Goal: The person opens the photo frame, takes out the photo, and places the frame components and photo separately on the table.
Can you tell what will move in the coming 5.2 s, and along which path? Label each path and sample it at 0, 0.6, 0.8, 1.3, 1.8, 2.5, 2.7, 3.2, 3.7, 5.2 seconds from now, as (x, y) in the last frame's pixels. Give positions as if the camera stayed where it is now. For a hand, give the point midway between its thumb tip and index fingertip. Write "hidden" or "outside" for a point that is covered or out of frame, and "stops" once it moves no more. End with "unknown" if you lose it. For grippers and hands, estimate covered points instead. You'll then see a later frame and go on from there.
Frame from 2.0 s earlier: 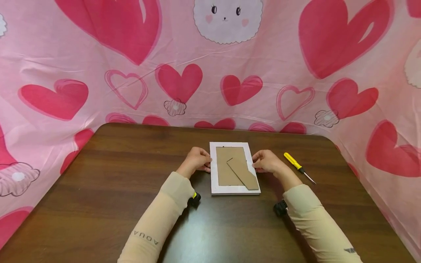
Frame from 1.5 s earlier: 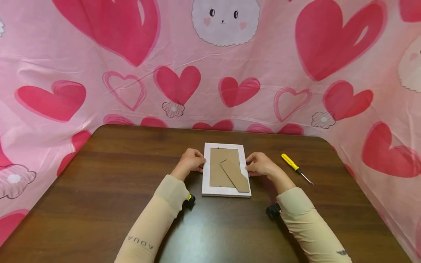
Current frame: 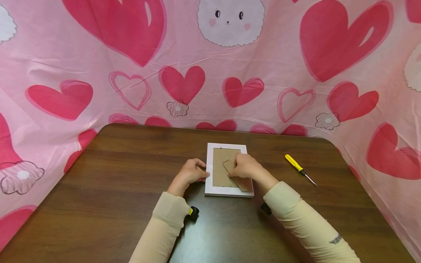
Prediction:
brown cardboard backing with stand: (228, 167) (230, 165) (231, 163) (248, 152) (271, 166) (289, 190) (292, 194) (299, 199) (304, 201) (314, 202)
right hand: (233, 175) (235, 169) (235, 166) (252, 155) (275, 170) (296, 195) (300, 199) (306, 202) (312, 204) (296, 184)

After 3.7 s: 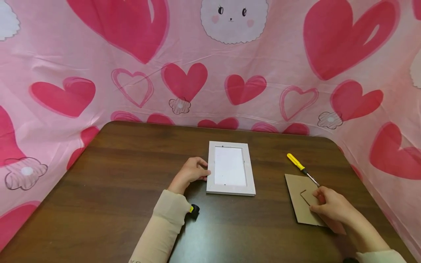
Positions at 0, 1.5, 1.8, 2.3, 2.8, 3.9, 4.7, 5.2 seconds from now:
brown cardboard backing with stand: (306, 199) (315, 198) stops
right hand: (314, 203) (298, 183) (268, 172) (229, 166) (220, 171) (219, 172) (221, 169) (222, 165)

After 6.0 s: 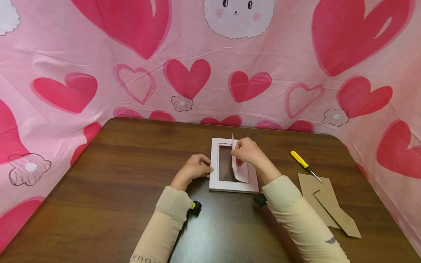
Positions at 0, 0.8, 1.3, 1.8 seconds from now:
white printed photo sheet: (239, 162) (248, 156) (254, 149) (273, 156)
right hand: (235, 155) (250, 153) (268, 148) (287, 155)

